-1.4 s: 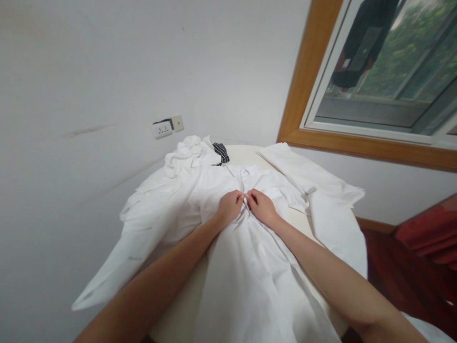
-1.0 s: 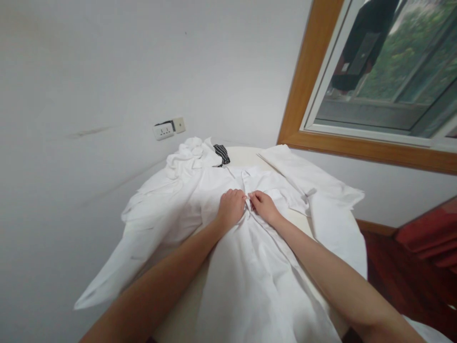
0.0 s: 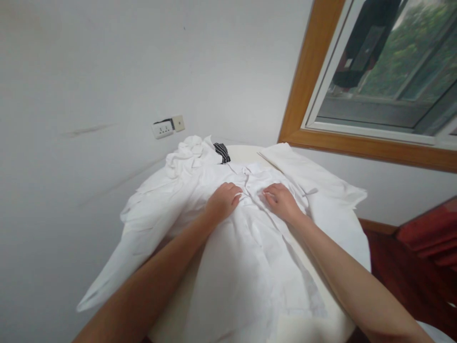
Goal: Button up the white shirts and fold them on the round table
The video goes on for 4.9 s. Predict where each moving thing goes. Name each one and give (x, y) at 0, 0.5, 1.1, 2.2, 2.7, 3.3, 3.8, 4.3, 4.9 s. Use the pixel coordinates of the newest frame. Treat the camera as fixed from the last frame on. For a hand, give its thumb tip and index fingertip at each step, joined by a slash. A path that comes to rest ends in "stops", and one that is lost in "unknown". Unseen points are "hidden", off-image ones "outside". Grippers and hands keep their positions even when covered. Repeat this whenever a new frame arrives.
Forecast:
white button-up shirt: (248, 236) (247, 236) (246, 237) (248, 239) (247, 239) (246, 239) (243, 241) stops
left hand: (240, 196)/(242, 195) (245, 205)/(245, 203) (246, 205)/(245, 204) (254, 209)/(250, 212) (250, 204)/(246, 211) (249, 203)/(245, 212) (249, 203)/(248, 211) stops
right hand: (264, 195)/(261, 195) (260, 200)/(259, 204) (257, 205)/(253, 204) (271, 211)/(279, 213) (254, 208)/(253, 208) (254, 207)/(251, 206) (252, 209)/(252, 206) (252, 205)/(250, 204) (252, 207)/(253, 209)

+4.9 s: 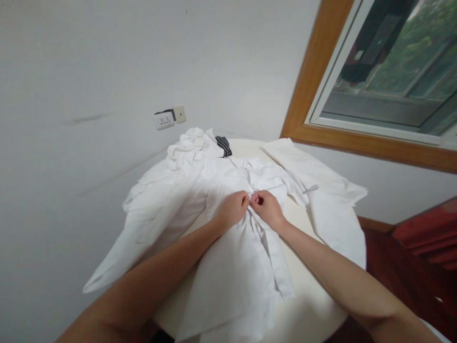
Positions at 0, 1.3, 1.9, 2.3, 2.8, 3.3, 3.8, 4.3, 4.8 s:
white button-up shirt: (239, 235) (238, 232) (241, 233) (243, 241) (249, 225) (249, 225) (249, 225) (252, 224) (247, 230)
left hand: (247, 198)/(248, 205) (249, 188)/(248, 194) (249, 205)/(242, 203) (253, 221)/(247, 219) (250, 207)/(246, 202) stops
right hand: (252, 201)/(253, 203) (264, 202)/(264, 204) (264, 214)/(273, 219) (263, 214)/(272, 216) (271, 182)/(270, 196) (271, 195)/(274, 189) (274, 195)/(278, 200) (281, 178)/(279, 187) (253, 197)/(253, 205)

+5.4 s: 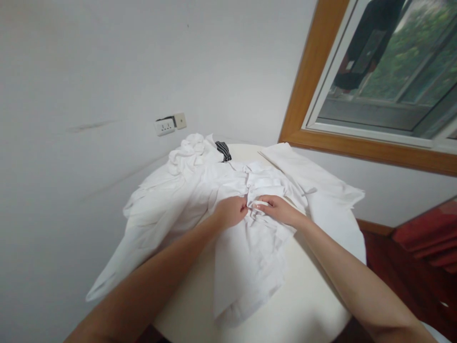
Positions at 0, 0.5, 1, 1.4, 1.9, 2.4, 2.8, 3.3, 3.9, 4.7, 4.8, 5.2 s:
left hand: (246, 208)/(244, 210) (257, 203)/(251, 208) (256, 201)/(251, 207) (253, 203)/(250, 208) (255, 201)/(252, 206) (256, 199)/(254, 204) (257, 197)/(255, 206) (252, 198)/(251, 205) (255, 197)/(252, 205) (251, 198)/(250, 207) (251, 198)/(250, 207) (251, 196)/(244, 203)
right hand: (256, 206)/(257, 211) (256, 202)/(253, 208) (262, 202)/(256, 201) (260, 205)/(253, 203) (259, 205)/(254, 203) (257, 199)/(256, 200) (256, 204)/(255, 203) (255, 203)/(253, 203) (255, 202)/(257, 199) (255, 199)/(256, 207) (255, 199)/(255, 205) (258, 198)/(254, 203)

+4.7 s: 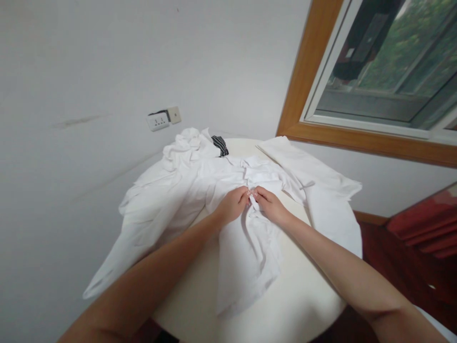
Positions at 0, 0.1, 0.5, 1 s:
left hand: (248, 193)/(247, 202) (248, 193)/(247, 201) (249, 191)/(242, 198) (238, 182)/(233, 195)
right hand: (253, 194)/(253, 201) (252, 193)/(253, 200) (255, 193)/(251, 198) (256, 195)/(263, 203)

